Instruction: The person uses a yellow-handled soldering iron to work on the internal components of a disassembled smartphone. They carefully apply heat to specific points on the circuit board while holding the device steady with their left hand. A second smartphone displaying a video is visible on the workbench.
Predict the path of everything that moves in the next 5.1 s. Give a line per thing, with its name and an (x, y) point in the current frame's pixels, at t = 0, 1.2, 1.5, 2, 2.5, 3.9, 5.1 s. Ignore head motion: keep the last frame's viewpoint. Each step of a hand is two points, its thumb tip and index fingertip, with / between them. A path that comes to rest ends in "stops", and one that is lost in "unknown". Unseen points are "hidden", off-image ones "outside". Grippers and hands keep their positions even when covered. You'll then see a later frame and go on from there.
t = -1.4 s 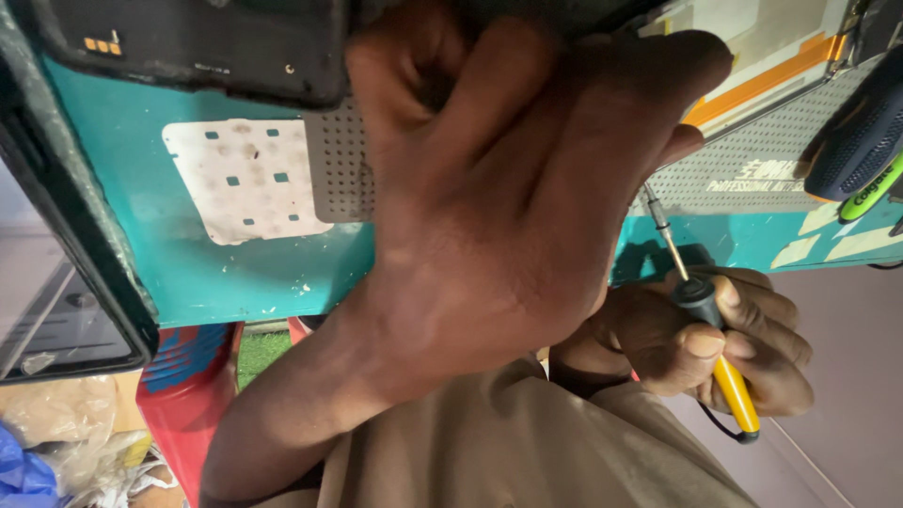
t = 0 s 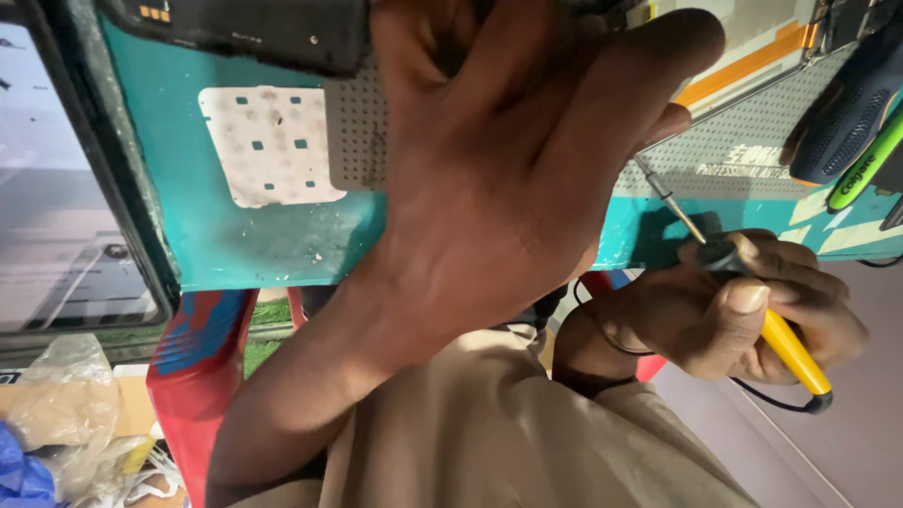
yellow-handled soldering iron: (755, 303) (898, 364) outside outside outside outside outside
disassembled smartphone with orange strip: (748, 49) outside outside outside outside outside outside
small black phone speaker module: hidden (742, 219) (728, 222) (736, 186) (753, 129) (774, 112) (753, 115)
left hand: (628, 147)/(662, 58) (774, 169)/(841, 112) (780, 156)/(800, 105) (783, 122)/(892, 25) (679, 176)/outside (686, 186)/outside (685, 191)/outside
right hand: (767, 290)/(784, 298) (835, 324)/(882, 334) outside outside outside outside (881, 287)/outside

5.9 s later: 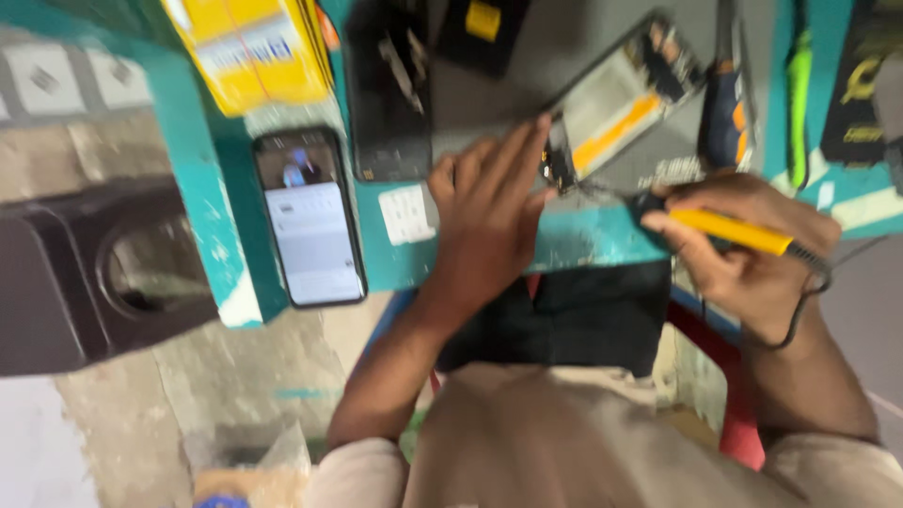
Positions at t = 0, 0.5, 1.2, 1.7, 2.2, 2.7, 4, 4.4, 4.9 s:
yellow-handled soldering iron: (691, 219) (709, 226) (698, 228) (691, 224) (692, 224) (693, 224) (699, 228) (700, 228) (694, 222)
disassembled smartphone with orange strip: (618, 103) (647, 120) stops
small black phone speaker module: (557, 167) (576, 181) stops
left hand: (548, 198)/(539, 124) (567, 212)/(558, 127) (568, 218)/(556, 148) (566, 218)/(558, 148) (560, 214)/(557, 149) (557, 212)/(555, 150) (557, 207)/(553, 150) stops
right hand: (652, 215)/(679, 202) (673, 229)/(693, 205) (667, 246)/(667, 214) (665, 245)/(653, 211) (668, 247)/(655, 211) (675, 245)/(658, 210) (673, 247)/(662, 215) (667, 245)/(663, 218) (684, 240)/(664, 201)

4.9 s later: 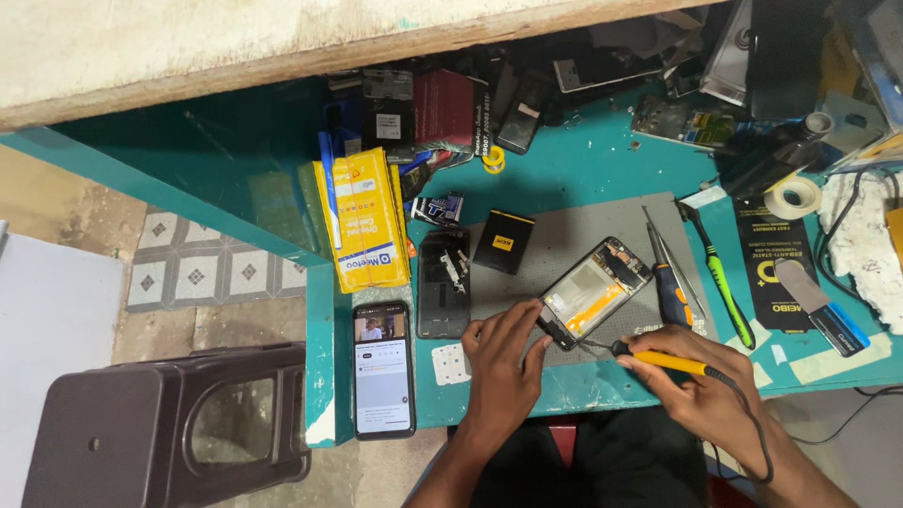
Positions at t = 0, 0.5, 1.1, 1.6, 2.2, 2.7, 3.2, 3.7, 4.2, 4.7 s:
yellow-handled soldering iron: (652, 357) (649, 357) (650, 356) (652, 358) (650, 359) (643, 354) (637, 353) stops
disassembled smartphone with orange strip: (594, 291) (591, 291) (593, 292) (592, 293) (582, 294) (566, 291) stops
small black phone speaker module: (556, 329) (557, 328) (556, 330) (557, 331) (547, 331) (536, 322) stops
left hand: (547, 343)/(536, 306) (547, 346)/(540, 306) (542, 342)/(538, 305) (537, 340)/(538, 306) (524, 338)/(525, 306) (519, 333)/(510, 307) (537, 339)/(511, 302) (540, 342)/(514, 300) (535, 341)/(517, 300) (527, 340)/(520, 294)
right hand: (652, 373)/(624, 341) (641, 373)/(619, 345) (628, 371)/(627, 349) (625, 370)/(635, 349) (623, 358)/(634, 344) (612, 353)/(627, 342) (606, 352)/(623, 339) (604, 350)/(622, 339) (604, 351)/(624, 340) (598, 353)/(621, 347)

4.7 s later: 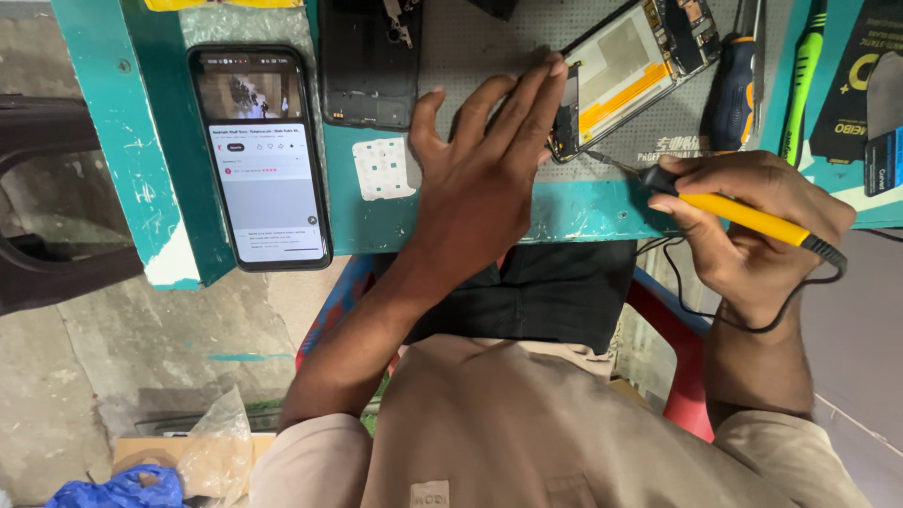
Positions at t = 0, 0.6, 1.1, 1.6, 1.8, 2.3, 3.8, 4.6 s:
small black phone speaker module: (567, 117) (574, 114) (581, 111) (574, 106) (558, 115) (577, 106) (583, 107) (567, 106)
left hand: (534, 150)/(552, 69) (546, 153)/(565, 61) (544, 116)/(581, 48) (559, 126)/(570, 52) (549, 136)/(543, 62) (555, 129)/(568, 51) (563, 137)/(595, 56) (549, 124)/(564, 55)

